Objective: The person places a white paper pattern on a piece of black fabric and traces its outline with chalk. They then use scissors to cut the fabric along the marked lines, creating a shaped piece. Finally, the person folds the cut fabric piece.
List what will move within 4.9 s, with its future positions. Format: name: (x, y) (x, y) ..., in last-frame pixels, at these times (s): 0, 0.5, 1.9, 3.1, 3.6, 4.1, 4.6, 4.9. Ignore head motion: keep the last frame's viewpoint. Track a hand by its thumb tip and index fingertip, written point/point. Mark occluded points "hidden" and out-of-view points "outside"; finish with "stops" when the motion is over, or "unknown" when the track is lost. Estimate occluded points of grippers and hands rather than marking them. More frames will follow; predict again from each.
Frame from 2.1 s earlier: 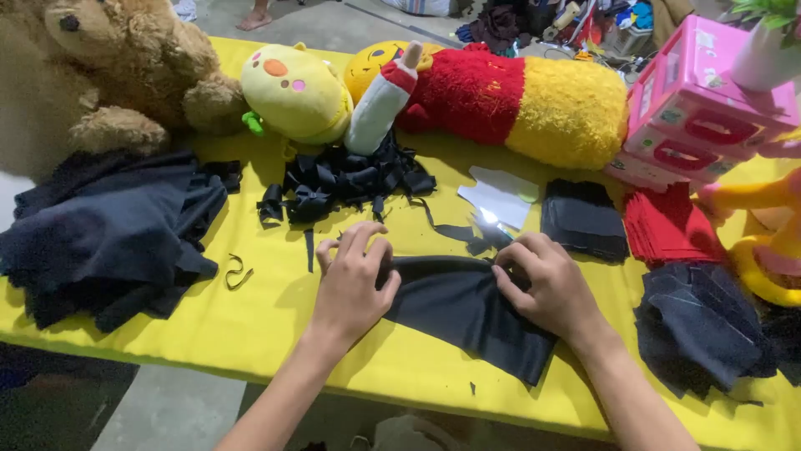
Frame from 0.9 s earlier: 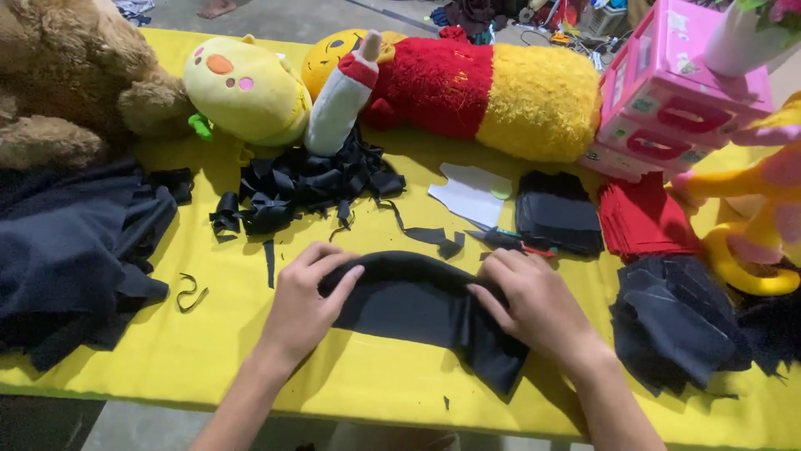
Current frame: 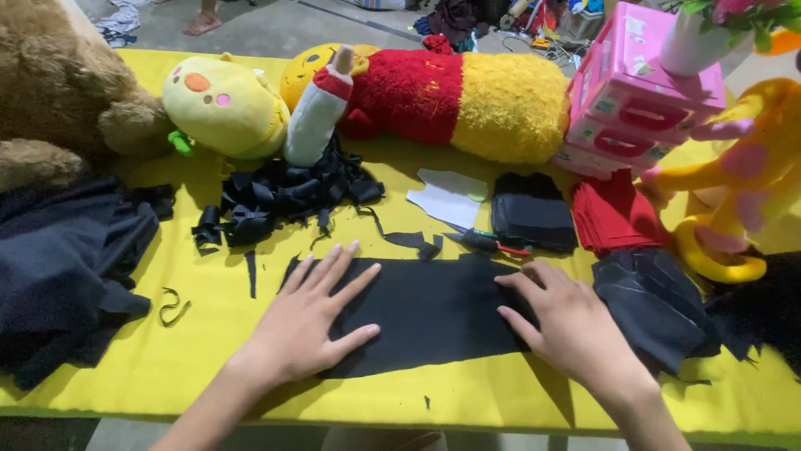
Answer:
black fabric piece: (425, 313) (423, 310) (439, 333) (433, 347) (435, 334) stops
white paper pattern: (447, 198) (443, 199) (379, 304) (387, 310) (386, 296) (384, 301) (385, 306) (383, 299)
pale green chalk disc: (477, 192) hidden (407, 296) (403, 280) (392, 269) (391, 269) (400, 262) (405, 257)
left hand: (376, 328)/(376, 264) (432, 212)/(411, 177) (332, 276)/(332, 245) (308, 245)/(314, 232) (330, 284)/(318, 259) (368, 253)/(333, 261) (372, 271)/(372, 242) (373, 263)/(366, 244)
right hand: (506, 312)/(505, 278) (469, 198)/(471, 186) (388, 302)/(405, 288) (397, 291)/(402, 265) (384, 275)/(397, 257) (379, 273)/(396, 262) (381, 277)/(399, 250) (384, 267)/(405, 246)

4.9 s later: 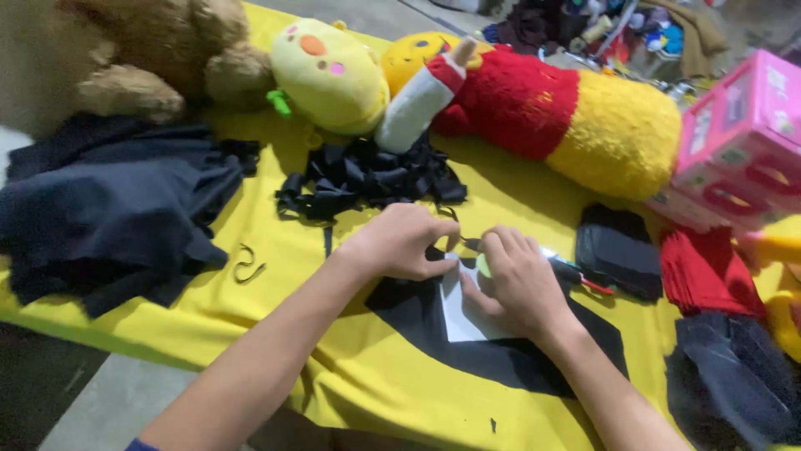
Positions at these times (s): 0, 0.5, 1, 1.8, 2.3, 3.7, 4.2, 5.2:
black fabric piece: (501, 355) (501, 357) (498, 347) (502, 339) (497, 325) (494, 298) stops
white paper pattern: (467, 306) (469, 306) (480, 294) (495, 283) (502, 279) (455, 299) (456, 282) (432, 283)
pale green chalk disc: (483, 266) (485, 267) (497, 260) (541, 246) (531, 251) (502, 309) (519, 284) (480, 270)
left hand: (452, 267)/(445, 246) (442, 256)/(463, 227) (423, 245)/(438, 221) (432, 253)/(430, 235) (455, 284)/(461, 236) (434, 287)/(449, 241) (458, 277)/(456, 221) (420, 308)/(441, 259)
right hand: (462, 273)/(482, 255) (464, 272)/(480, 260) (476, 266)/(499, 250) (497, 248)/(524, 253) (498, 248)/(525, 245) (472, 321)/(496, 300) (504, 283)/(516, 272) (482, 271)/(472, 267)

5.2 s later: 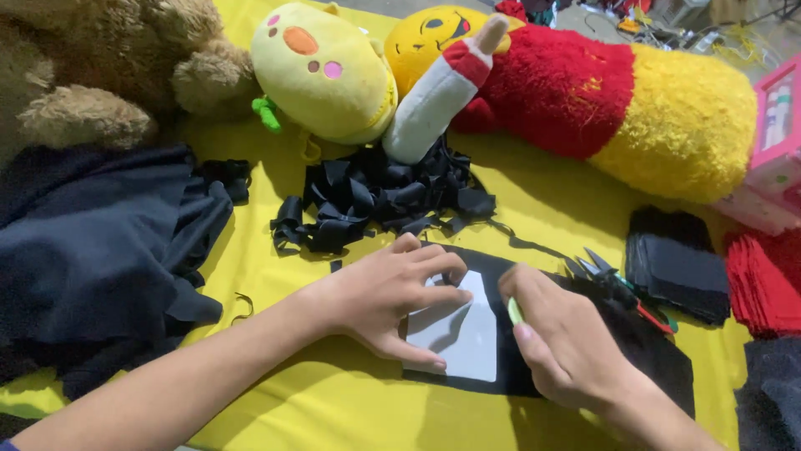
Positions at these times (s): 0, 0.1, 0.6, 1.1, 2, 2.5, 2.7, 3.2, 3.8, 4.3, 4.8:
pale green chalk disc: (514, 312) (520, 292) (528, 274) (549, 263) (511, 276) (513, 279) (511, 278) (508, 287) (500, 293) (494, 282) (490, 278)
left hand: (443, 364)/(465, 297) (447, 368)/(469, 298) (447, 367)/(476, 315) (450, 370)/(478, 319) (446, 367)/(482, 312) (448, 381)/(481, 329) (454, 381)/(477, 332) stops
right hand: (519, 320)/(501, 301) (521, 305)/(506, 293) (519, 276)/(522, 264) (541, 260)/(538, 250) (507, 282)/(504, 264) (508, 281)/(504, 265) (508, 281)/(503, 266) (505, 290)/(512, 281) (504, 294)/(505, 281) (498, 281)/(502, 272) (494, 279)/(498, 272)

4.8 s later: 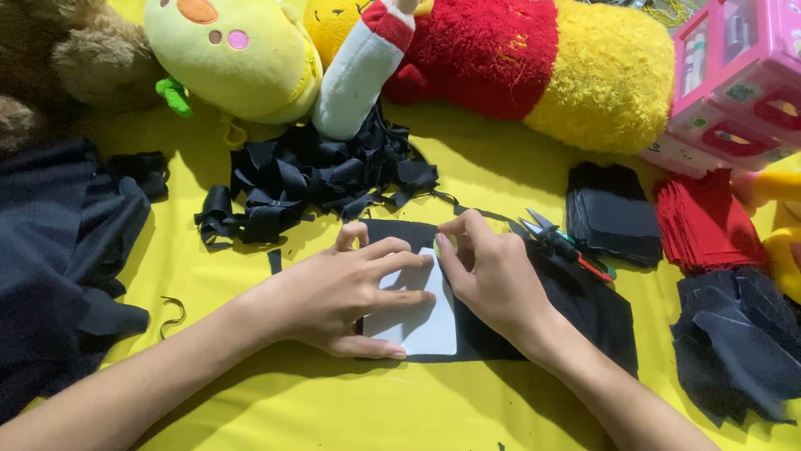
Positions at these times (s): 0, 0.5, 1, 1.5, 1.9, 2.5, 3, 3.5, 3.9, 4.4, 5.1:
pale green chalk disc: (438, 244) (450, 276) (469, 288) (458, 281) (479, 347) (456, 358) (447, 356) (437, 353) (383, 359) (436, 333) (365, 366)
left hand: (402, 354)/(426, 300) (406, 351)/(427, 299) (403, 350)/(435, 299) (403, 348)/(433, 299) (402, 352)/(432, 297) (404, 351)/(431, 297) (401, 343)/(430, 299) (399, 342)/(429, 299) (391, 337)/(427, 299) (399, 344)/(427, 300) (387, 334)/(427, 299)
right hand: (442, 245)/(445, 238) (452, 285)/(458, 273) (474, 290)/(476, 283) (460, 287)/(464, 281) (463, 351)/(472, 346) (479, 378)/(465, 359) (477, 382)/(458, 356) (470, 380)/(445, 351) (411, 383)/(390, 353) (456, 358)/(442, 334) (390, 386)/(377, 361)

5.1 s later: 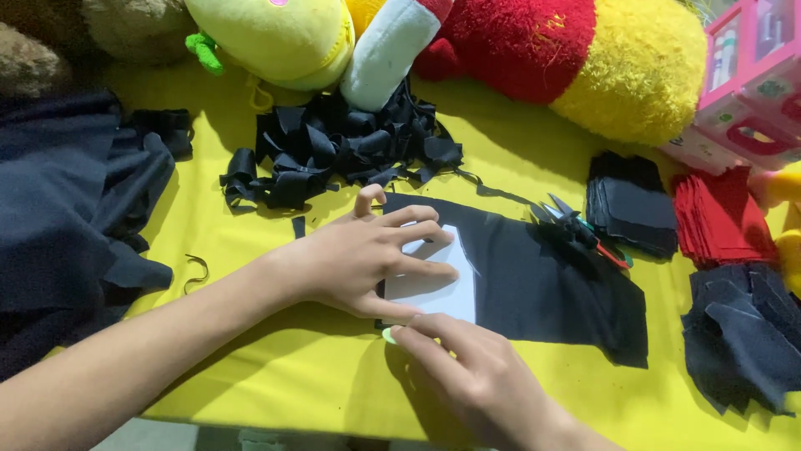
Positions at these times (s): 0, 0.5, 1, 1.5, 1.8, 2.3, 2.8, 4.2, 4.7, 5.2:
pale green chalk disc: (389, 335) (392, 335) (486, 327) (487, 313) (498, 259) (457, 219) (443, 216) (425, 232) (420, 210) (412, 215)
left hand: (406, 308)/(448, 277) (411, 313)/(449, 278) (420, 320)/(450, 279) (419, 316)/(456, 285) (421, 313)/(459, 280) (417, 316)/(458, 274) (415, 322)/(456, 277) (402, 321)/(455, 276) stops
right hand: (413, 356)/(403, 331) (415, 355)/(402, 327) (500, 345)/(494, 329) (506, 329)/(494, 313) (500, 269)/(495, 251) (469, 225)/(461, 214) (453, 225)/(446, 215) (436, 239)/(429, 234) (430, 205)/(425, 206) (425, 218)/(415, 215)

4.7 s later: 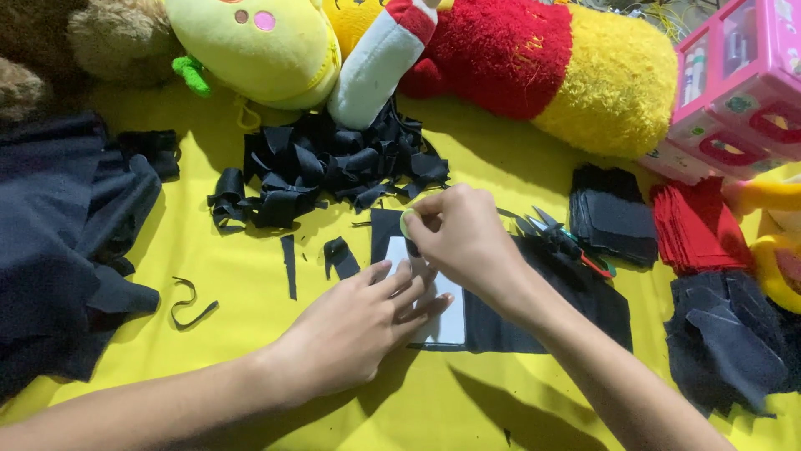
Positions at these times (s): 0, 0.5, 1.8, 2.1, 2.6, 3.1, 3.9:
pale green chalk disc: (407, 224) (399, 230) hidden hidden hidden (437, 214) (444, 215)
left hand: (389, 337)/(448, 288) (394, 338)/(448, 288) (398, 342)/(432, 298) (387, 342)/(447, 295) (394, 343)/(440, 285) (442, 337)/(433, 281) (448, 331)/(448, 274)
right hand: (416, 219)/(412, 220) (412, 232)/(401, 230) (393, 279)/(387, 276) (401, 265)/(379, 253) (403, 258)/(387, 249) (446, 225)/(439, 212) (449, 224)/(442, 210)

